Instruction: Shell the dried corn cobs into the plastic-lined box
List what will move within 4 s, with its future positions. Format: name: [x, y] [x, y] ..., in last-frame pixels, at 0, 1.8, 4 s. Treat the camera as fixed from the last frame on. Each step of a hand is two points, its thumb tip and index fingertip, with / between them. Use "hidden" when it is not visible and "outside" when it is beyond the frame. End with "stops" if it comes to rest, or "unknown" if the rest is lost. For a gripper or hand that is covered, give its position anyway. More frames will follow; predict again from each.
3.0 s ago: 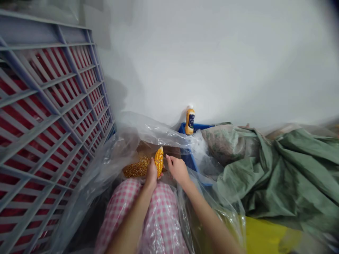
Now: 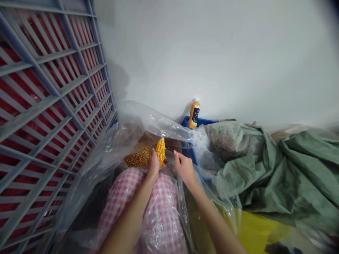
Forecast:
left hand: [154, 148]/[164, 153] [161, 144]/[159, 145] [159, 147]/[160, 147]
right hand: [174, 153]/[172, 162] [172, 157]/[165, 161] [175, 156]/[166, 161]

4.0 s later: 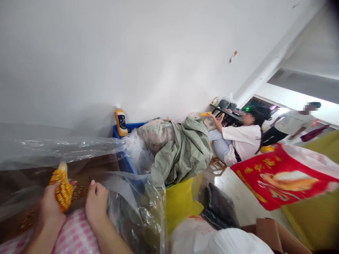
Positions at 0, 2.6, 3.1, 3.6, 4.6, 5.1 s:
dried yellow corn cob: [62, 187] [62, 182] [56, 187] [62, 190] [70, 189] [63, 191]
small green-handled screwdriver: [91, 180] [76, 177] hidden hidden hidden hidden
left hand: [62, 183]/[66, 181] [52, 173]/[73, 179] [42, 186]/[58, 188] [54, 180]/[65, 184] [56, 186]/[63, 182] [50, 182]/[64, 187]
right hand: [95, 182]/[84, 194] [55, 194]/[74, 181] [48, 198]/[66, 187] [67, 189]/[67, 201] [77, 186]/[74, 197] [60, 197]/[69, 206]

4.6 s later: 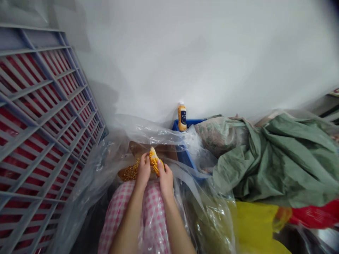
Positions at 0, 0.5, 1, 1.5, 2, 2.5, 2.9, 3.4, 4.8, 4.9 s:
left hand: [147, 157]/[150, 155] [146, 153]/[150, 159] [142, 156]/[149, 159] [143, 152]/[148, 155] [142, 157]/[147, 160] [146, 153]/[151, 156] [145, 155]/[152, 162] unknown
right hand: [160, 162]/[157, 168] [152, 165]/[155, 173] [154, 164]/[157, 174] [154, 165]/[157, 174] [155, 164]/[157, 172] [158, 163]/[157, 171] [156, 163]/[157, 171] [162, 162]/[158, 168] stops

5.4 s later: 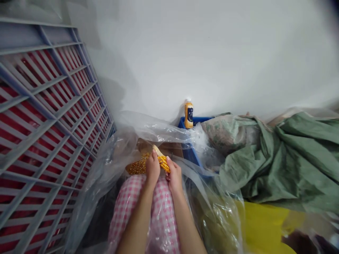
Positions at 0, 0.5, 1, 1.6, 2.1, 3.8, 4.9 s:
dried yellow corn cob: [162, 159] [165, 158] [164, 158] [163, 158] [163, 158] [164, 157] [168, 157]
right hand: [168, 157]/[166, 165] [172, 156]/[169, 165] [172, 156]/[165, 162] [166, 159]/[163, 160] [161, 161]/[162, 163] [171, 159]/[166, 164] [177, 158]/[170, 164]

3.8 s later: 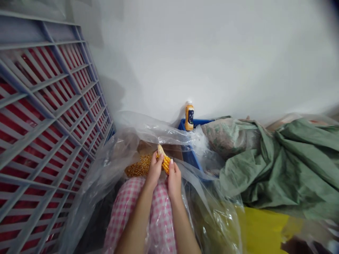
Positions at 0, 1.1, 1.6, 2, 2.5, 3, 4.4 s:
dried yellow corn cob: [164, 159] [169, 159] [170, 158] [170, 158] [171, 159] [171, 159] [172, 167]
left hand: [162, 153]/[162, 151] [165, 153]/[165, 149] [172, 159]/[168, 149] [171, 158]/[170, 151] [169, 156]/[169, 148] [168, 157]/[167, 147] [170, 156]/[179, 162]
right hand: [172, 162]/[166, 167] [178, 161]/[171, 167] [179, 161]/[170, 165] [176, 161]/[169, 163] [178, 160]/[168, 165] [178, 160]/[169, 165] [182, 156]/[180, 164]

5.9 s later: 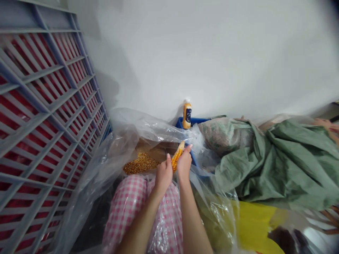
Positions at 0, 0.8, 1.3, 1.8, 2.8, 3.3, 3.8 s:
dried yellow corn cob: [177, 157] [161, 153] [154, 153] [151, 152] [145, 150] [148, 148] [149, 150]
left hand: [169, 155]/[174, 169] [153, 148]/[158, 161] [146, 154]/[145, 161] unknown
right hand: [190, 144]/[176, 154] [174, 143]/[163, 146] [167, 140]/[152, 145] [166, 144]/[154, 149] [166, 142]/[151, 149] [164, 141]/[149, 151] [168, 143]/[152, 149]

